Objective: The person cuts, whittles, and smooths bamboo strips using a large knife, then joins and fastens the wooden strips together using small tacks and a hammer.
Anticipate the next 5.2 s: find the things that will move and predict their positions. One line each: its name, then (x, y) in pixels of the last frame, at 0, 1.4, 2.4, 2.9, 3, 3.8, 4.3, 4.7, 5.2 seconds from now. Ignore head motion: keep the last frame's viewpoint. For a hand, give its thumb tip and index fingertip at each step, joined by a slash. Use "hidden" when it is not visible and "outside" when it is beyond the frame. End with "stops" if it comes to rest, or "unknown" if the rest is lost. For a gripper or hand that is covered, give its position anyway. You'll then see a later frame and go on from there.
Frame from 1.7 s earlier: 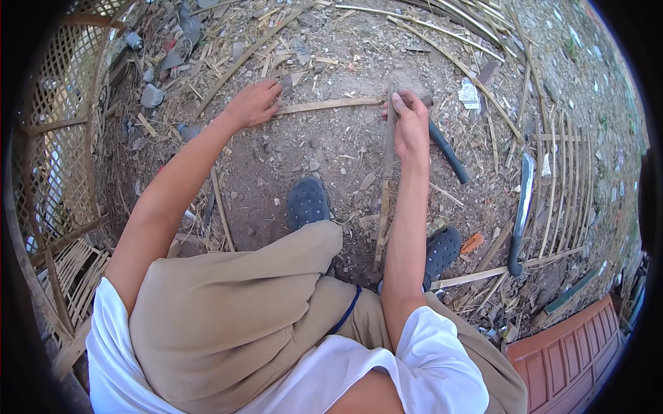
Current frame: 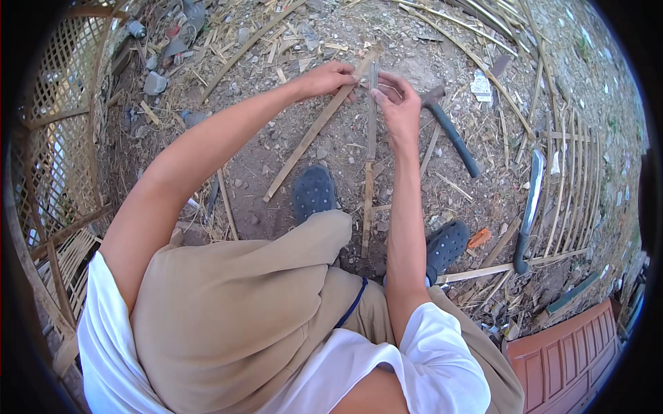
tan bamboo strip: (319, 124) (308, 124) (309, 123) (298, 112) (298, 112) (293, 89) (310, 107) (297, 103) (278, 120)
grey and tan bamboo strip: (370, 160) (367, 163) (364, 162) (370, 162) (369, 162) (366, 179) stops
left hand: (355, 80)/(361, 81) (364, 63)/(362, 86) (360, 62)/(361, 84) (363, 62)/(359, 82) (363, 62)/(359, 82) (338, 52)/(334, 54) (342, 95)/(342, 89) (318, 94)/(320, 85) (328, 86)/(329, 70)
right hand: (372, 92)/(379, 74) (368, 89)/(360, 88) (361, 88)/(356, 88) (365, 89)/(358, 89) (365, 89)/(357, 89) (371, 115)/(376, 113) (433, 87)/(435, 87) (540, 246)/(541, 238) (512, 235)/(520, 230)

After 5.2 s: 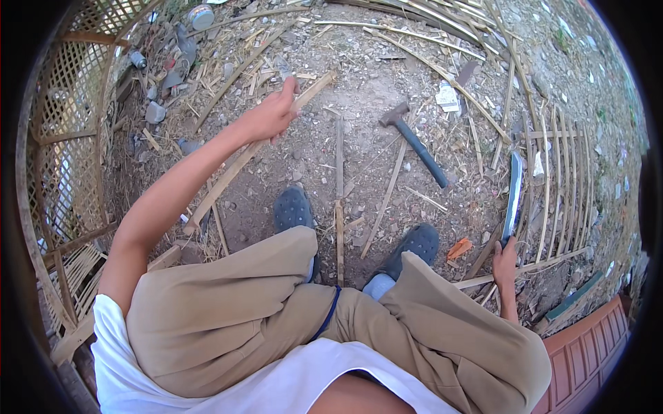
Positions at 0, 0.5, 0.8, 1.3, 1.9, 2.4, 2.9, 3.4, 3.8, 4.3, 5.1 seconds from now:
tan bamboo strip: (254, 148) (275, 68) (287, 25) (272, 55) (233, 45) (330, 46) (314, 49) (305, 45) (309, 46) (301, 52) (269, 61)
large knife with dark handle: (512, 210) (490, 183) (405, 140) (397, 162) (438, 165) (402, 136) (373, 141) (371, 144) (372, 140) (376, 127) (368, 129)
hammer with dark handle: (416, 145) (416, 145) (416, 145) (416, 145) (438, 147) (441, 141) stops
left hand: (296, 115)/(296, 100) (291, 57)/(313, 56) (296, 21)/(296, 30) (267, 2)/(264, 43) outside/(211, 30) (332, 3)/(334, 41) (338, 14)/(339, 50) (316, 11)/(316, 53) (313, 10)/(320, 49) (302, 14)/(308, 56) (264, 27)/(275, 64)
right hand: (499, 242)/(508, 237) (480, 211)/(485, 203) (409, 183)/(417, 170) (405, 206)/(413, 191) (440, 213)/(451, 199) (405, 190)/(413, 181) (373, 186)/(382, 177) (366, 186)/(377, 192) (368, 179)/(380, 183) (372, 171)/(382, 177) (370, 177)/(379, 181)

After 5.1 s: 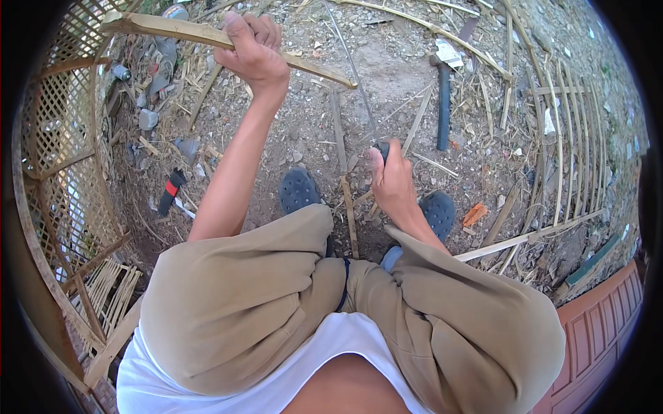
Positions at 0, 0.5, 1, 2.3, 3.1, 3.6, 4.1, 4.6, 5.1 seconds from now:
tan bamboo strip: (243, 45) (240, 44) (243, 45) (246, 50) (267, 33) (288, 31) (286, 32) (277, 40) (279, 42)
large knife with dark handle: (365, 98) (365, 94) (364, 115) (375, 105) (377, 111) (373, 108) (372, 110) (379, 113) (367, 96)
left hand: (230, 11)/(251, 46) (225, 15)/(245, 43) (227, 12)/(249, 44) (227, 18)/(251, 48) (247, 6)/(278, 35) outside/(299, 33) outside/(295, 37) (245, 6)/(278, 38) (242, 5)/(276, 34)
right hand: (373, 148)/(383, 152) (372, 147)/(381, 150) (371, 143)/(382, 150) (380, 141)/(386, 153) (384, 148)/(389, 159) (379, 139)/(388, 150) (378, 136)/(387, 149) (382, 137)/(383, 154) (368, 132)/(382, 142)

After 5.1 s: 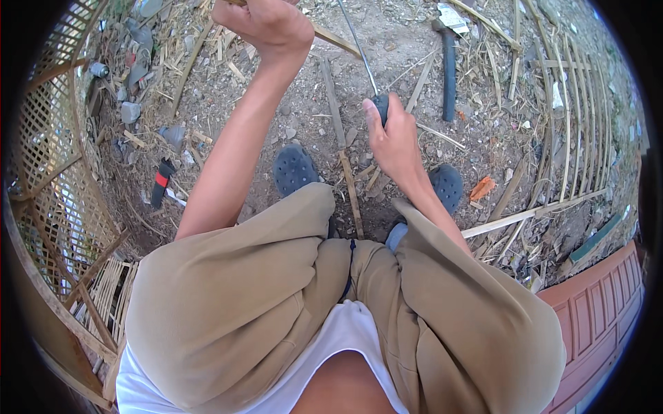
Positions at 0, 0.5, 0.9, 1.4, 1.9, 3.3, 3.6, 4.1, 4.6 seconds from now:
tan bamboo strip: (259, 8) (243, 1) (257, 16) (235, 3) (213, 24) (295, 18) (305, 26) (368, 28) (396, 66)
large knife with dark handle: (366, 64) (369, 82) (404, 51) (368, 80) (460, 61) (413, 57) (413, 53) (407, 53) (435, 45)
left hand: outside outside/(261, 1) outside/(259, 6) outside/(250, 3) (152, 5)/(173, 22) outside outside (364, 20)/(371, 24) (384, 87)/(389, 94)
right hand: (369, 103)/(384, 113) (375, 123)/(388, 129) (396, 97)/(399, 106) (375, 118)/(388, 127) (457, 110)/(464, 121) (407, 110)/(424, 121) (395, 116)/(416, 118) (378, 109)/(394, 105) (387, 91)/(401, 91)

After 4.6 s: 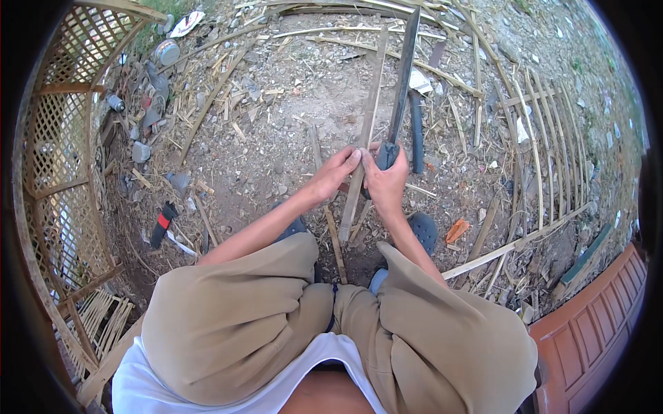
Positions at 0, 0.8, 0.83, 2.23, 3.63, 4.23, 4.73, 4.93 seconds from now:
tan bamboo strip: (368, 129) (328, 139) (328, 148) (318, 151) (322, 161) (323, 151) (329, 156) (330, 154)
large knife with dark handle: (399, 107) (369, 110) (388, 98) (470, 77) (486, 74) (350, 132) (341, 159) (338, 160)
left hand: (357, 148)/(364, 155) (317, 186)/(313, 186) (317, 193)/(314, 193) (304, 214)/(291, 219) (313, 218)/(304, 215) (304, 181)/(311, 189) (314, 181)/(326, 202) (315, 180)/(323, 199)
right hand: (361, 151)/(373, 150) (389, 140)/(411, 141) (402, 129)/(423, 134) (474, 97)/(491, 111) (482, 93)/(490, 112) (379, 165)/(402, 161) (366, 186)/(388, 181) (363, 186)/(387, 180)

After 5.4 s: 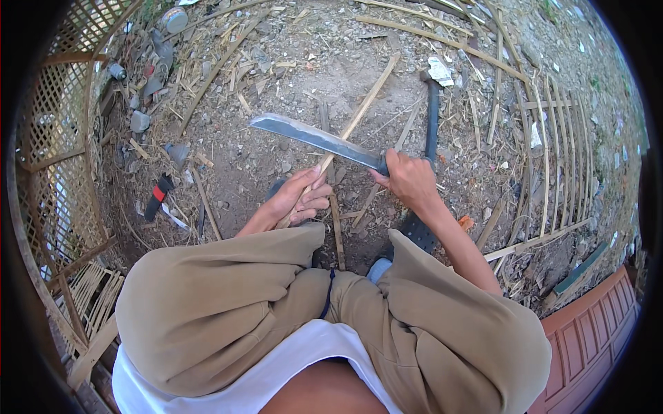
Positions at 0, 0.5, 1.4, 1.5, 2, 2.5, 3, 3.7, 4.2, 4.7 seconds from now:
tan bamboo strip: (343, 138) (337, 154) (326, 130) (325, 119) (327, 80) (330, 76) (265, 91) (299, 93) (316, 84) (310, 106)
large knife with dark handle: (340, 148) (413, 82) (478, 62) (464, 61) (369, 99) (397, 89) (506, 170) (487, 174) stops
left hand: (320, 165)/(315, 188) (312, 178)/(306, 201) (300, 169)/(300, 194) (308, 146)/(311, 171) (328, 132)/(335, 126) (314, 145)/(311, 126) (258, 159)/(251, 148) (281, 160)/(274, 152) (289, 157)/(282, 144) (273, 177)/(267, 161)
right hand: (370, 172)/(394, 163) (425, 106)/(447, 114) (482, 93)/(491, 108) (466, 97)/(472, 115) (374, 145)/(390, 156) (395, 139)/(409, 148) (492, 193)/(506, 199) (512, 163)/(509, 155) outside (445, 144)/(443, 139)

